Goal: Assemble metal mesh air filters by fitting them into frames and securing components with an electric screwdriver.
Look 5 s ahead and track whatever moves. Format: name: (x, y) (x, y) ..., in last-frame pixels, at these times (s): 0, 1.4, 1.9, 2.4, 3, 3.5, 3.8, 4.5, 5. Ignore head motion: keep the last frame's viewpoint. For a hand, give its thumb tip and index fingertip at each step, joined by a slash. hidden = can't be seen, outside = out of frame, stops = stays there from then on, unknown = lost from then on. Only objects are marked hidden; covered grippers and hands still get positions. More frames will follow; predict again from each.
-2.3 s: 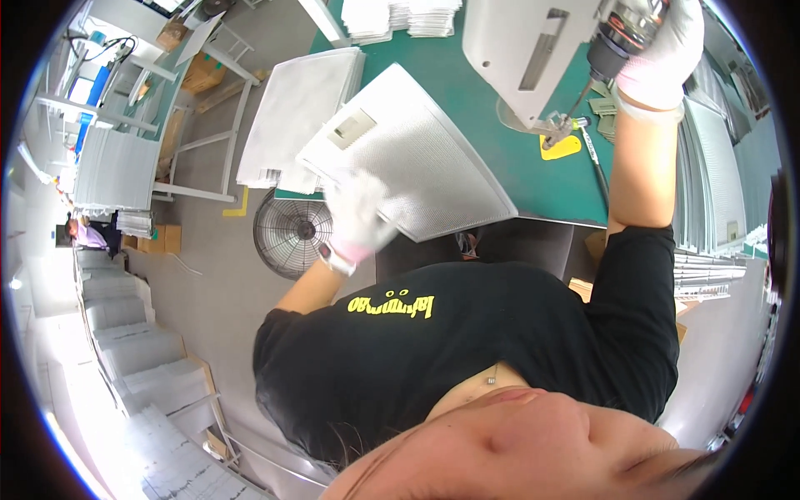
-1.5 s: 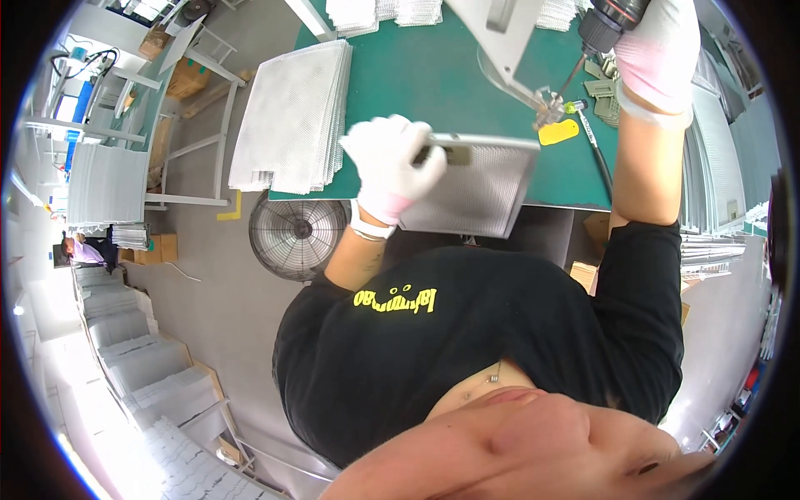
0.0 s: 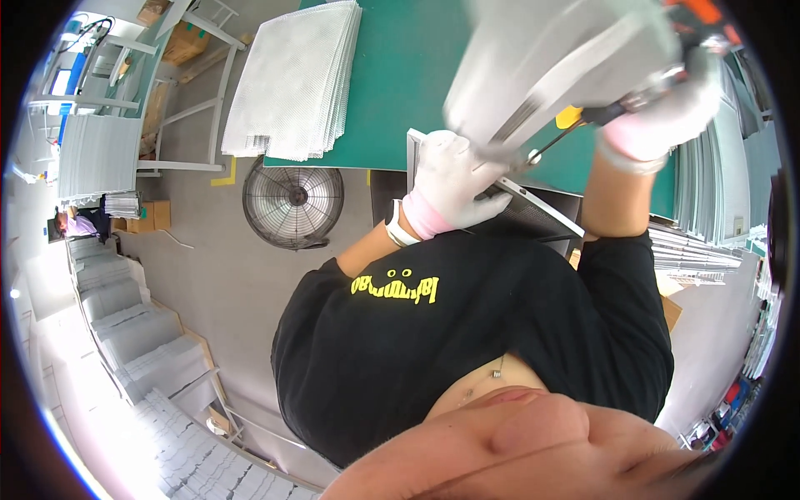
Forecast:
framed metal mesh filter: (519, 206) (433, 158) (519, 198) (457, 142) (458, 140) (461, 140) (461, 145) (520, 156) (753, 190)
electric screwdriver with screw feeder: (600, 62) (606, 123) (597, 36) hidden hidden (725, 71) stops
small mallet with yellow-green head: (631, 142) (631, 142) (631, 142) (631, 142) (570, 97) (498, 52) (447, 61) (581, 73) (581, 73)
left hand: (502, 195)/(509, 165) (507, 195)/(489, 184) (508, 180)/(500, 162) (467, 66)/(461, 42) (376, 197)/(388, 192) (381, 198)/(393, 196) (381, 199)/(394, 195) (379, 163)/(386, 150) (289, 149)/(256, 142)

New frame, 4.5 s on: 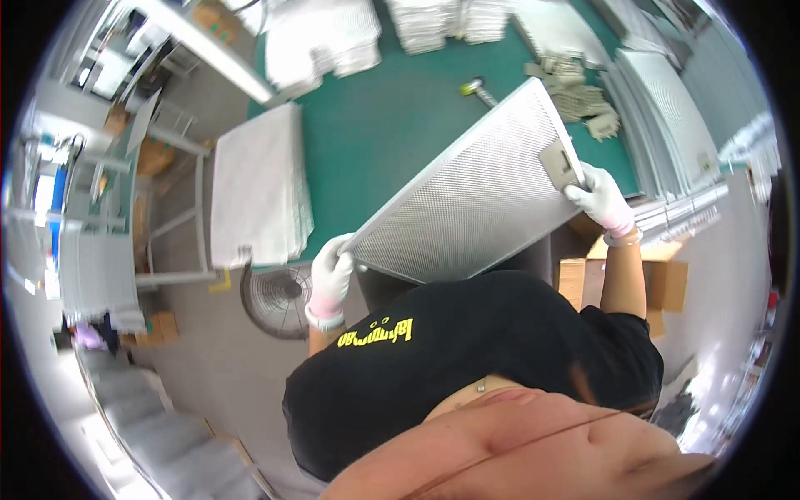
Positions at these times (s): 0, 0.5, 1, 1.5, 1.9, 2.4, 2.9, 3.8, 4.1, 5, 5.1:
framed metal mesh filter: (475, 200) (710, 119) (677, 113) stops
small mallet with yellow-green head: (485, 96) (485, 96) (485, 96) (507, 106) (535, 109) stops
notched metal mesh sheet: (254, 187) (254, 187) (244, 179) (200, 153) (429, 171) (426, 162) (426, 162) (426, 162) hidden hidden hidden
notched metal mesh sheet: (319, 31) (319, 31) (319, 31) (319, 31) (319, 31) (319, 31) (317, 24) (416, 143) (432, 158) stops
left hand: (349, 248)/(353, 234) (272, 250)/(241, 248) (254, 244)/(228, 249) (188, 286)/(192, 258) (481, 236)/(455, 226) (313, 56)/(280, 55) (260, 28)/(267, 26) (399, 217)/(365, 193) (410, 221)/(376, 198) (407, 218)/(374, 192) (403, 218)/(374, 193)
right hand: (564, 193)/(559, 172) (719, 181)/(716, 178) (668, 149)/(675, 138) (512, 132)/(503, 117) (464, 160)/(453, 134) (472, 168)/(451, 147) (471, 169)/(450, 147) (494, 179)/(510, 129) (500, 188)/(513, 143) (495, 191)/(500, 162) (496, 190)/(500, 164)

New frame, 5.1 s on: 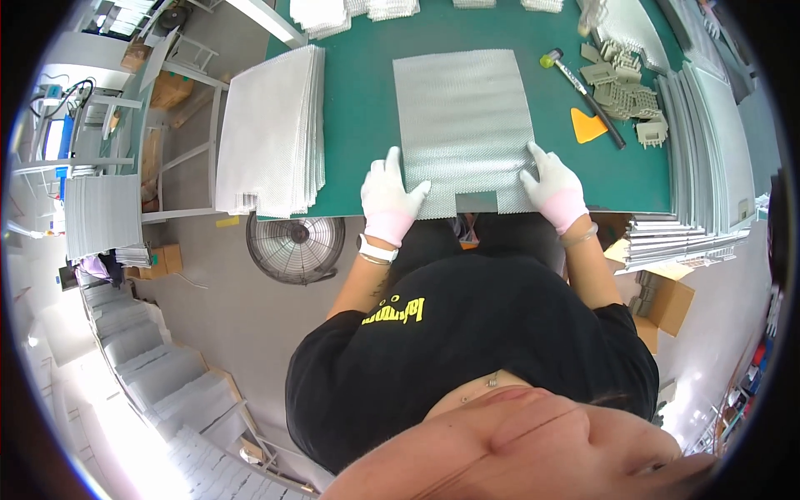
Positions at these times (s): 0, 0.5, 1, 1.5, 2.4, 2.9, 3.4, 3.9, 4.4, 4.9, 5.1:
notched metal mesh sheet: hidden outside outside (460, 102) (466, 128) stops
left hand: (422, 183)/(394, 152) (428, 166)/(408, 124) (428, 140)/(405, 103) (422, 161)/(380, 127) (431, 160)/(394, 129) (437, 139)/(396, 85) (213, 469)/(142, 429) (147, 445)/(127, 440) (207, 430)/(121, 409) (276, 74)/(326, 45) (282, 84)/(310, 58)
right hand: (525, 169)/(534, 143) outside unknown

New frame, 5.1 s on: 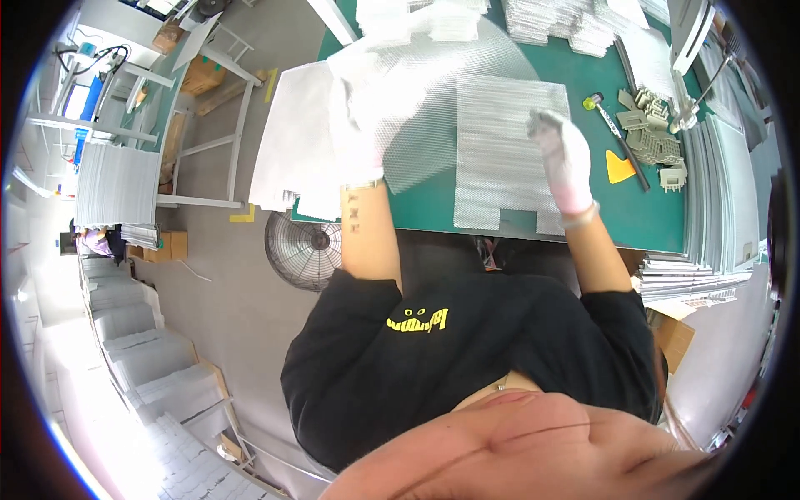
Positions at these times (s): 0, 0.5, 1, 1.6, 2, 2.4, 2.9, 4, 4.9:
notched metal mesh sheet: (444, 106) (508, 150) (524, 150) (519, 153) (533, 151) (533, 151) (533, 151) (533, 151) hidden
notched metal mesh sheet: (648, 60) (648, 60) (648, 60) (648, 60) (648, 60) (648, 60) (658, 62) (725, 106) (519, 137)
left hand: (349, 84)/(376, 64) (431, 156)/(428, 120) (483, 158)/(460, 120) (480, 163)/(460, 126) (478, 158)/(467, 122) (449, 174)/(430, 133) (470, 178)/(449, 137) (500, 196)/(487, 157) (484, 182)/(455, 135)
right hand: (565, 119)/(541, 107) (608, 183)/(602, 151) (561, 193)/(579, 155) (557, 191)/(568, 163) (634, 75)/(646, 79) (637, 62)/(648, 64) (687, 55)/(691, 64) (709, 68)/(721, 70) (568, 198)/(597, 157)

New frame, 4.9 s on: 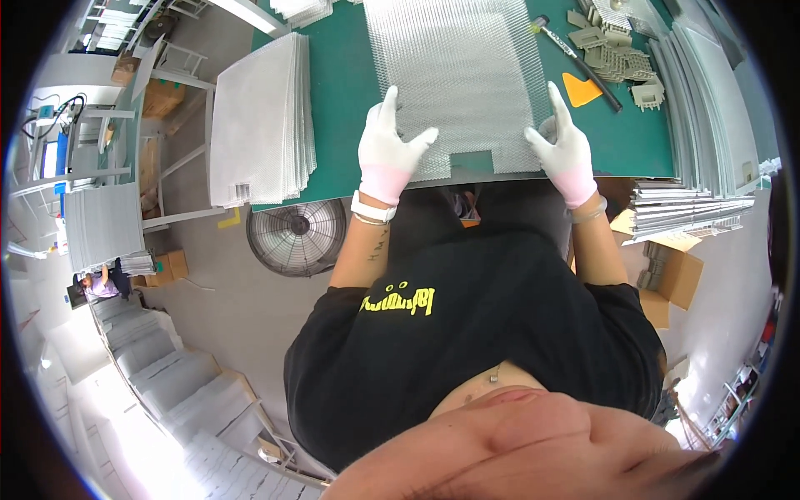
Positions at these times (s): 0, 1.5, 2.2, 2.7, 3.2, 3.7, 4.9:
notched metal mesh sheet: (458, 77) (462, 104) (465, 110) (467, 122) (464, 121) (478, 135) (455, 85)
gray-green plastic latch: hidden hidden (480, 219) (480, 196) (480, 193) (519, 207) (469, 146)
left hand: (432, 132)/(389, 90) (435, 150)/(419, 103) (448, 192)/(461, 190) (466, 193)/(475, 202) (466, 196)/(484, 194) (512, 178)/(524, 137) (506, 214)/(523, 187)
right hand: (529, 133)/(553, 84) (593, 46)/(585, 29) (491, 216)/(481, 211) (492, 197)/(486, 195) (510, 186)/(501, 189) (534, 196)/(516, 191) (632, 238)/(631, 247)

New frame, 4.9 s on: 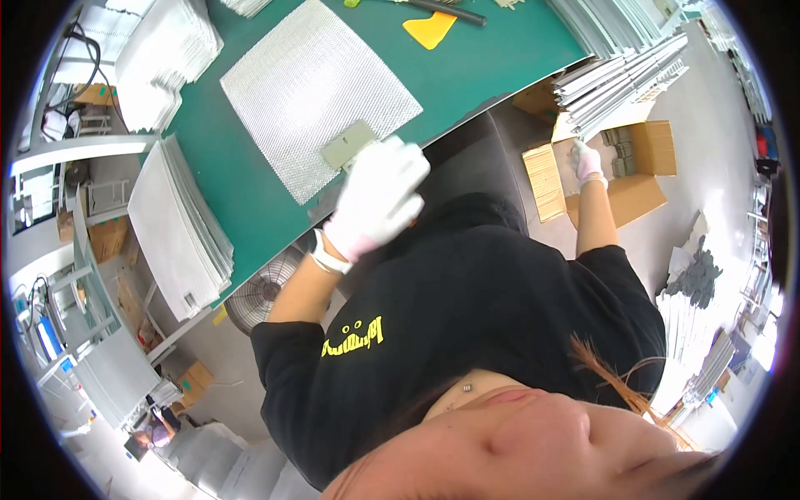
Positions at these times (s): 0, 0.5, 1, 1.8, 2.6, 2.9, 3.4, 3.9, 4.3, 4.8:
notched metal mesh sheet: (319, 97) (319, 97) (319, 97) (319, 97) (292, 64) (292, 60) (291, 65) (299, 78) (305, 72) (291, 77)
gray-green plastic latch: (349, 145) (349, 145) (349, 145) (349, 145) (312, 116) (313, 112) (319, 110) (328, 121) (344, 131) (333, 165)
bendable aluminum frame strip: (606, 115) (532, 149) (420, 245) (458, 167) (455, 172) (457, 181) (470, 169) (461, 152) (461, 163) (458, 199)
left hand: (414, 198)/(416, 163) (461, 202)/(465, 160) (162, 339)/(178, 322) (397, 181)/(416, 172) (360, 72)/(371, 64) (381, 69)/(387, 64) (374, 63)/(382, 58) (263, 171)/(256, 157) (283, 184)/(253, 156) (247, 229)/(230, 204)
right hand: (578, 135)/(583, 143) (459, 184)/(441, 192) (679, 83)/(667, 76) (402, 88)/(390, 100) (421, 119)/(405, 93) (423, 127)/(413, 98) (417, 103)/(403, 78) (376, 74)/(374, 72) (396, 87)/(386, 76) (405, 109)/(389, 71)

